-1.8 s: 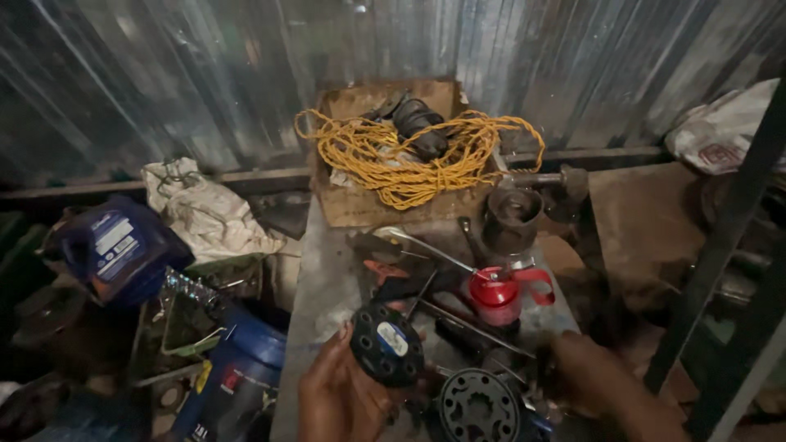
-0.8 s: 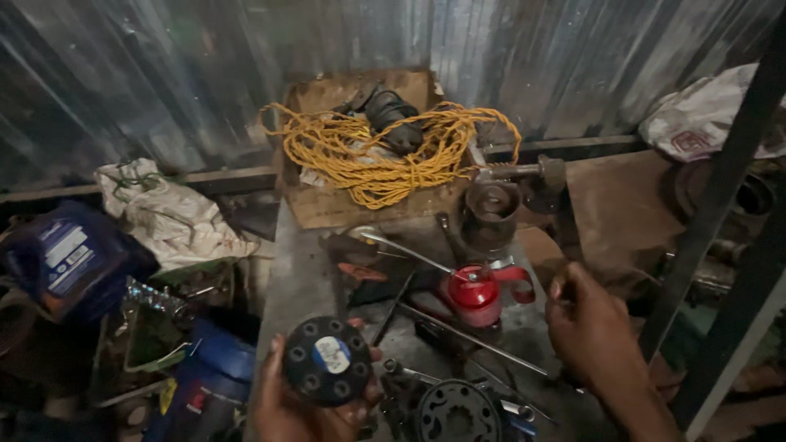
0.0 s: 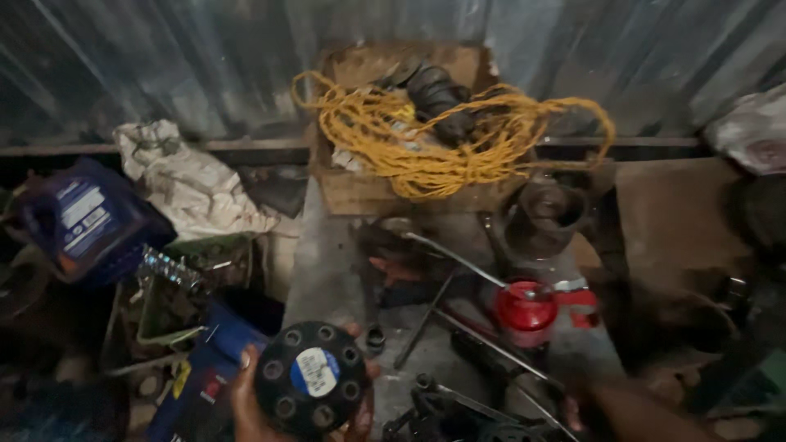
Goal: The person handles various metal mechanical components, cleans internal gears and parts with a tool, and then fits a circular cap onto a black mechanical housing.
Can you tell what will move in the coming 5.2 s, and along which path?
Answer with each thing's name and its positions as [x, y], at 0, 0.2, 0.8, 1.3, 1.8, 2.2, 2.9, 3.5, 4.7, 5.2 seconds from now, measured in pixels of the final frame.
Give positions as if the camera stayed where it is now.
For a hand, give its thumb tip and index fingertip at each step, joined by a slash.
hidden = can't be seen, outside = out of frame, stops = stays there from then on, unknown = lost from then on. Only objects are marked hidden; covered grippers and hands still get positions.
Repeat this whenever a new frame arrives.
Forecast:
black circular cap with label: [311, 377] [323, 369] [443, 416] outside outside outside outside outside [644, 393] [657, 405]
left hand: [253, 353]/[282, 344] [255, 358]/[324, 324] [410, 422]/[434, 338] outside/[502, 396] outside/[479, 395] [401, 436]/[418, 361] outside/[426, 364] outside/[429, 365] outside/[523, 410] outside/[505, 405]
right hand: [581, 401]/[578, 417] [596, 409]/[584, 408] [580, 395]/[569, 334] outside/[530, 427] outside/[571, 414] outside/[588, 400] outside/[593, 410] outside/[582, 408] outside/[625, 364] outside/[631, 362]

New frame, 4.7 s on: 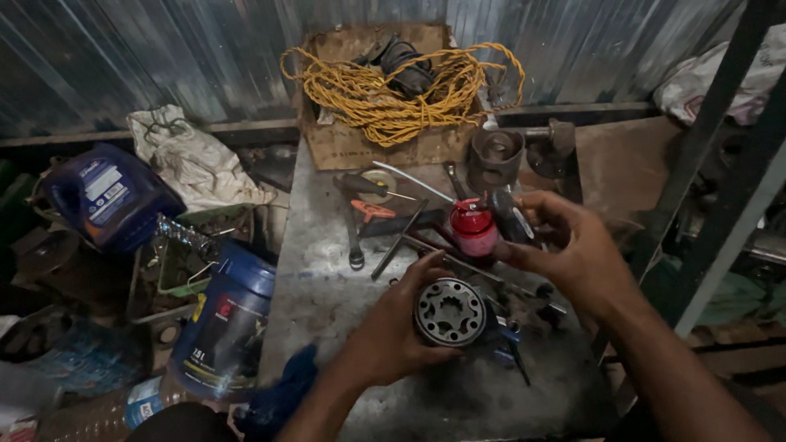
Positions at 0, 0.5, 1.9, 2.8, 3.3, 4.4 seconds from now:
black circular cap with label: [510, 219] [515, 221] [503, 220] [543, 202] [535, 206] [518, 234]
left hand: [457, 358]/[442, 250] [457, 356]/[432, 252] [464, 354]/[433, 255] [325, 219]/[317, 199] [330, 219]/[326, 204] [373, 265]/[346, 225]
right hand: [500, 254]/[503, 208] [496, 257]/[506, 206] [500, 272]/[497, 207] [596, 161]/[513, 179] [588, 167]/[502, 188] [523, 270]/[511, 204]

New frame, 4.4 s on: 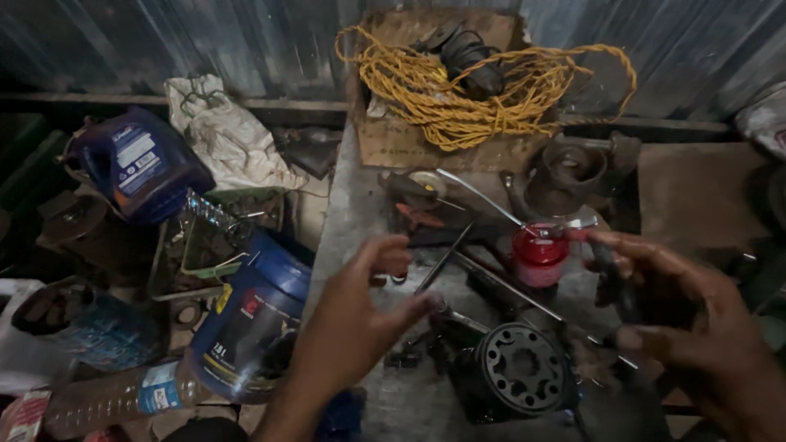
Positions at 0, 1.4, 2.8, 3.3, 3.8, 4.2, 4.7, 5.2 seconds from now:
black circular cap with label: [614, 285] [529, 363] [520, 371] [522, 362] stops
black housing with internal gear: [516, 373] [487, 372] hidden hidden [509, 399] stops
left hand: [436, 302]/[403, 244] [546, 390]/[500, 313] [522, 368]/[492, 312] [536, 383]/[497, 312] [428, 320]/[415, 298] [429, 353]/[420, 327] [391, 353]/[385, 313] [397, 365]/[391, 335]
right hand: [621, 333]/[601, 244] [531, 413]/[514, 314] [539, 403]/[507, 320] [529, 408]/[513, 319] [611, 270]/[610, 283] [626, 265]/[617, 280] [629, 296]/[622, 301] [548, 309]/[547, 301]

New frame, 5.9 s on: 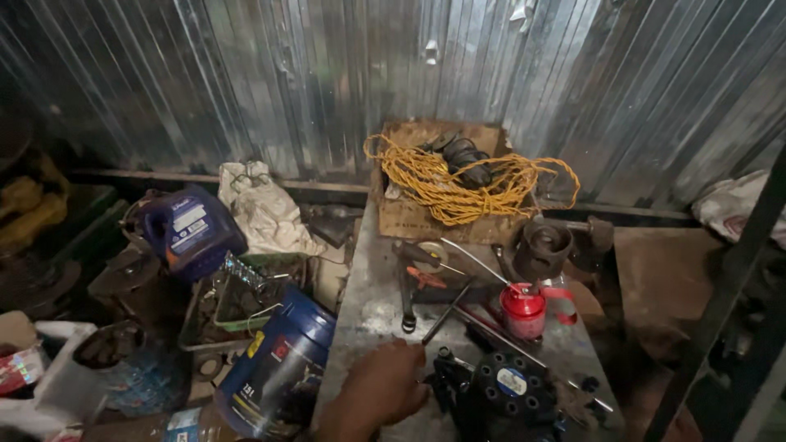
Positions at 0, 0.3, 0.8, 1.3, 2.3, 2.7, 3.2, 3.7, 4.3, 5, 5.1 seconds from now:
blue rag: [348, 427] [348, 427] [348, 427] [348, 427] [401, 335] [418, 369] [395, 392] stops
left hand: [423, 388]/[418, 363] [427, 390]/[422, 364] [427, 375]/[423, 348] [370, 417]/[373, 383] [396, 309]/[418, 282] [421, 325]/[417, 333] [483, 383]/[488, 352] [487, 376]/[493, 353] [497, 385]/[491, 348] [507, 389]/[495, 344] [507, 390]/[497, 345]
right hand: [491, 370]/[490, 355] [486, 389]/[483, 369] [526, 419]/[517, 391] [583, 429]/[575, 401] [569, 372]/[557, 349] [527, 315]/[514, 300] [511, 362]/[495, 339] [511, 358]/[499, 340] [506, 368]/[505, 359] [497, 356]/[494, 343] [495, 358]/[498, 344]

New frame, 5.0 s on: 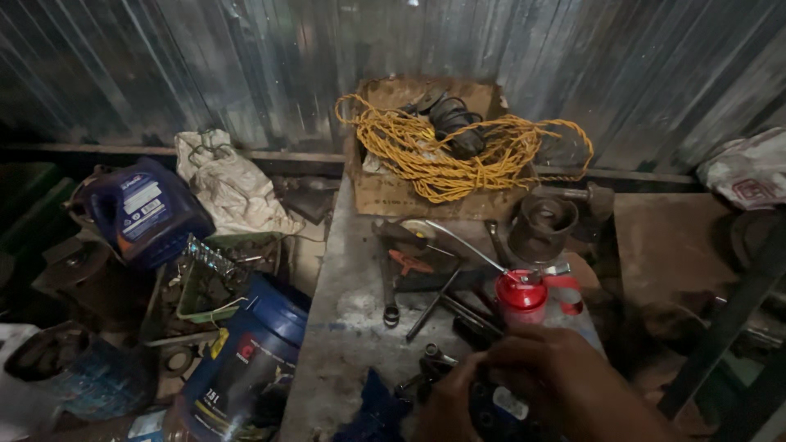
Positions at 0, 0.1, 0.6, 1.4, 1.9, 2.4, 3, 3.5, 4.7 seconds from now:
left hand: [505, 408]/[488, 351] [504, 411]/[491, 352] [511, 419]/[497, 362] [520, 435]/[491, 354] outside/[498, 354] outside/[502, 359] stops
right hand: [493, 381]/[489, 362] [491, 380]/[494, 359] [484, 374]/[502, 359] [498, 383]/[491, 357] [510, 365]/[511, 340] [534, 343]/[551, 337] [534, 384]/[523, 364] [519, 384]/[514, 371] [522, 385]/[513, 368]

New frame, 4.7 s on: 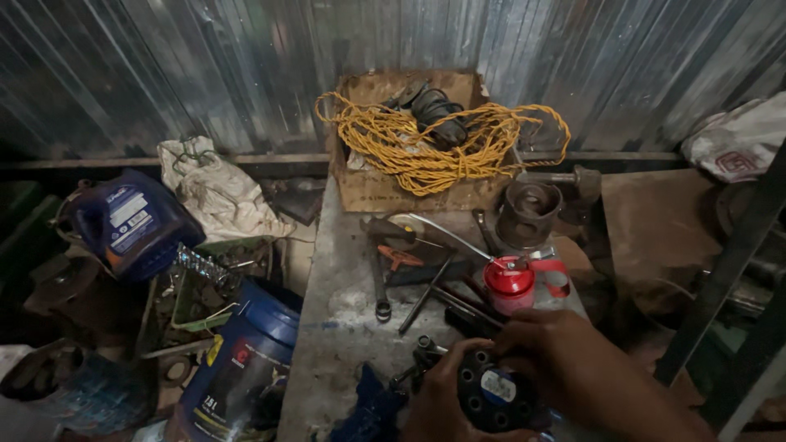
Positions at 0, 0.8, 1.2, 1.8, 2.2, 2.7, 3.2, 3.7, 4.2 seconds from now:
small dark bolt: hidden hidden hidden hidden hidden hidden [406, 343] [464, 348] [491, 353]
left hand: [528, 437]/[491, 345] [526, 431]/[487, 342] [480, 421]/[449, 325] [398, 383]/[397, 372] [426, 368]/[429, 334] [394, 379]/[395, 368] [413, 364]/[414, 339] [450, 351]/[453, 340] [434, 345]/[439, 338]
right hand: [508, 370]/[500, 354] [505, 366]/[499, 343] [504, 359]/[503, 333] [513, 350]/[519, 318] [495, 368]/[494, 345] [503, 367]/[497, 348] [499, 354]/[509, 332] [482, 362]/[478, 339] [507, 361]/[499, 342]

